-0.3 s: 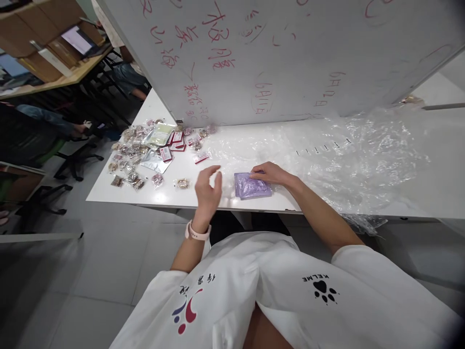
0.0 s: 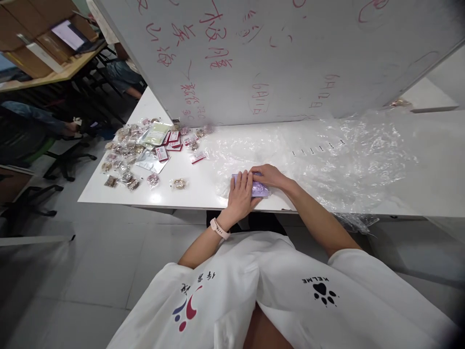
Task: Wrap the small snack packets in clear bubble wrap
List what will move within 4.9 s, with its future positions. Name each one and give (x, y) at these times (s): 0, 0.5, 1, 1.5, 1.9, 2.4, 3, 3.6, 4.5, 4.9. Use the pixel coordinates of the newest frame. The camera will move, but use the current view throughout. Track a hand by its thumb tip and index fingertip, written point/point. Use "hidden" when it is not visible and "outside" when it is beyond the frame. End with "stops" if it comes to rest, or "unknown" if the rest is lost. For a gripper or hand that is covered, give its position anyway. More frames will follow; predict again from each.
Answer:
purple snack packet: (251, 187) (249, 194) (254, 194) (246, 195) (246, 195) (246, 197) (246, 197) (249, 195) (248, 201) (250, 199)
clear bubble wrap sheet: (254, 174) (255, 177) (251, 176) (248, 178) (244, 179) (245, 181) (252, 180) (257, 180) (251, 183) (249, 181)
left hand: (262, 197)/(254, 175) (255, 205)/(252, 186) (257, 203)/(252, 186) (218, 198)/(215, 180) (216, 203)/(212, 201) (224, 204)/(220, 205) (224, 188)/(220, 187) (254, 209)/(257, 189) (244, 210)/(252, 197) (240, 210)/(254, 196)
right hand: (251, 176)/(249, 179) (259, 173)/(250, 163) (267, 166)/(266, 158) (255, 203)/(245, 189) (252, 207)/(246, 190) (252, 207)/(246, 190) (253, 207)/(246, 191) (290, 195)/(289, 195) (250, 217)/(240, 203) (241, 173)/(235, 153)

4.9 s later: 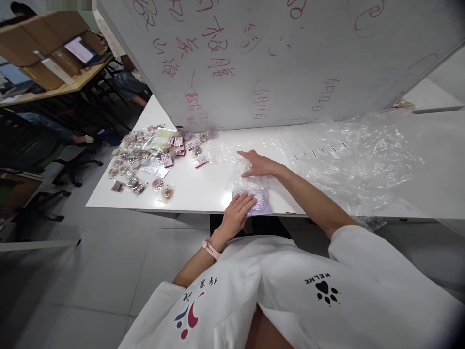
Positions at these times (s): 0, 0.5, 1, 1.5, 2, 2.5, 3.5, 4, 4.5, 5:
purple snack packet: (253, 203) (252, 202) (252, 203) (253, 185) (255, 186) (255, 192) outside hidden hidden hidden
clear bubble wrap sheet: (252, 184) (251, 182) (252, 180) (253, 177) (255, 179) (255, 189) outside hidden hidden hidden
left hand: (244, 213)/(257, 200) (243, 213)/(257, 200) (243, 213)/(257, 202) (253, 182)/(244, 185) (254, 182)/(246, 158) (252, 182)/(257, 175) (246, 192)/(245, 187) (243, 192)/(247, 188) (245, 192)/(249, 189) (241, 193)/(245, 189)
right hand: (244, 177)/(237, 157) (239, 152)/(232, 147) (255, 144)/(258, 148) (262, 187)/(265, 194) (265, 166)/(277, 154) (253, 206)/(250, 183) outside unknown

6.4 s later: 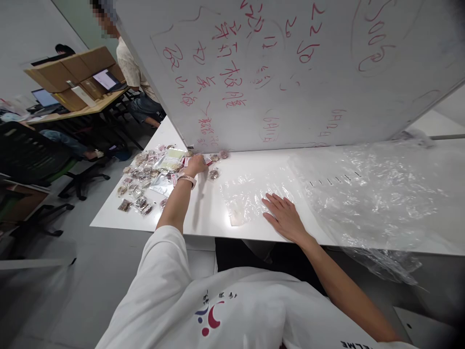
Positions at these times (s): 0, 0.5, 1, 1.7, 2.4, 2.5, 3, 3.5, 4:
clear bubble wrap sheet: (259, 197) (267, 210) (264, 214) (253, 213) (254, 217) (254, 219) (259, 220) (259, 211) (260, 208)
red and white snack packet: (205, 163) (261, 199) (261, 204) (259, 203) (263, 215) stops
left hand: (208, 165)/(204, 163) (260, 201)/(259, 195) (263, 210)/(260, 202) (262, 208)/(256, 203) (261, 219)/(263, 212) (261, 222)/(264, 214) (249, 245)/(260, 221) (248, 220)/(242, 224) (245, 208)/(250, 214)
right hand: (265, 215)/(261, 200) (275, 226)/(266, 218) (286, 224)/(283, 222) (264, 236)/(260, 230) (284, 243)/(283, 229) (285, 245)/(285, 231) (298, 241)/(289, 236) (294, 220)/(294, 226) (286, 218)/(281, 212)

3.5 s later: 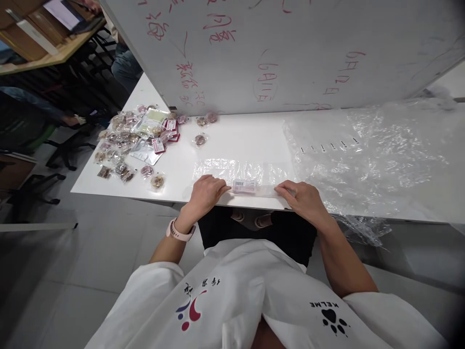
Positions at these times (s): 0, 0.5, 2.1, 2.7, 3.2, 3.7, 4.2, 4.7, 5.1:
clear bubble wrap sheet: (243, 178) (245, 176) (263, 175) (266, 179) (264, 177) (252, 173) (253, 176) (245, 176) (243, 179)
left hand: (230, 187)/(225, 191) (228, 175)/(234, 182) (237, 175)/(238, 164) (256, 192)/(263, 176) (257, 194)/(264, 185) (257, 196)/(239, 175) (251, 193)/(253, 192) (250, 194)/(232, 174) (243, 197)/(253, 184)
right hand: (277, 188)/(277, 193) (270, 185)/(266, 179) (247, 194)/(237, 188) (271, 206)/(265, 202) (270, 199)/(274, 189) (257, 193)/(258, 176) (257, 198)/(257, 185) (243, 201)/(240, 184) (261, 176)/(253, 174)

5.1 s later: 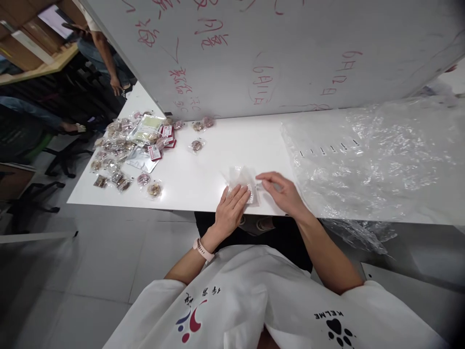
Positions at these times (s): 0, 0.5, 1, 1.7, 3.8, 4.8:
clear bubble wrap sheet: (240, 186) (239, 188) (239, 190) (249, 176) (447, 65) hidden
red and white snack packet: hidden hidden (245, 197) (249, 176) (446, 67) hidden
bubble wrap sheet with black marks: (330, 148) (330, 148) (330, 148) (330, 148) (330, 148) outside
left hand: (242, 203)/(252, 190) (241, 203)/(253, 193) (245, 203)/(246, 188) (246, 181)/(245, 169) (263, 150)/(263, 148) (266, 160)/(266, 157)
right hand: (259, 181)/(251, 179) (238, 177)/(241, 174) (244, 201)/(239, 186) (250, 176)/(251, 169) unknown

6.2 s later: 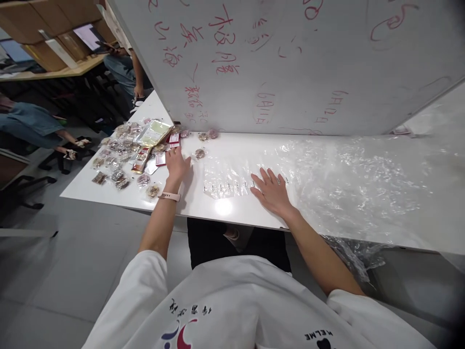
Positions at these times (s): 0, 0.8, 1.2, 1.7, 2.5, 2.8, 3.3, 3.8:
red and white snack packet: (174, 139) (177, 140) (208, 139) (250, 176) (248, 179) (248, 179) (246, 183) (247, 178)
pile of clear bubble wrap: (360, 192) (360, 192) (360, 192) (360, 192) (362, 189) (394, 193) (379, 195) (379, 195)
left hand: (189, 157)/(182, 147) (181, 148)/(173, 139) (207, 152)/(203, 137) (250, 181)/(248, 171) (244, 194)/(245, 180) (233, 220)/(232, 200) (233, 223)/(232, 199) (248, 223)/(245, 202)
right hand: (252, 188)/(252, 176) (255, 185)/(252, 176) (262, 180)/(256, 173) (272, 177)/(266, 177) (286, 173)/(280, 172) (318, 171)/(318, 169) (244, 187)/(236, 179) (246, 183)/(239, 175)

